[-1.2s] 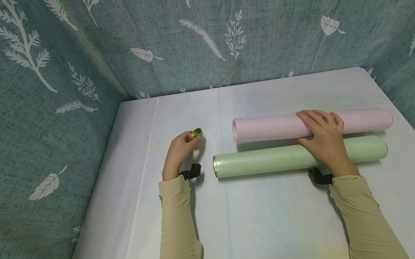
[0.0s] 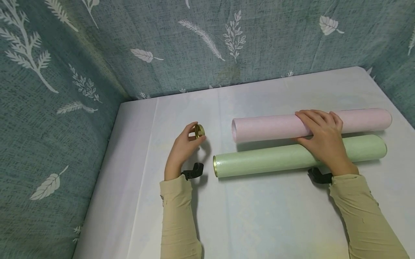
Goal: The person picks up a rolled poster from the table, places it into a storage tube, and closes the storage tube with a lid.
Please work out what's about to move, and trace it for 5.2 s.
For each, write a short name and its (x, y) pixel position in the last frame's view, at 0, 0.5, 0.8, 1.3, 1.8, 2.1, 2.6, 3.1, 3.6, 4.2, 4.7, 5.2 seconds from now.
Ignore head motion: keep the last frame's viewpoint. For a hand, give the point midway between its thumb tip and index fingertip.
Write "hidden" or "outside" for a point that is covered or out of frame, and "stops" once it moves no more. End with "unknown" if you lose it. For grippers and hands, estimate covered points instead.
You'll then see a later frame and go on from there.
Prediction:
gold metal tube lid: (200, 132) (210, 129) (217, 129) (225, 131) (230, 131) (232, 131) (233, 131) (233, 131) (233, 131) (222, 129) (204, 128) (203, 134)
pink storage tube: (312, 125) (312, 125) (312, 125) (312, 125) (312, 125) (312, 126) (312, 126) (312, 127) (313, 126) (299, 125) (280, 123) (276, 125)
left hand: (196, 129) (206, 127) (213, 127) (221, 129) (225, 129) (227, 129) (229, 128) (229, 130) (231, 128) (218, 126) (203, 133) (201, 138)

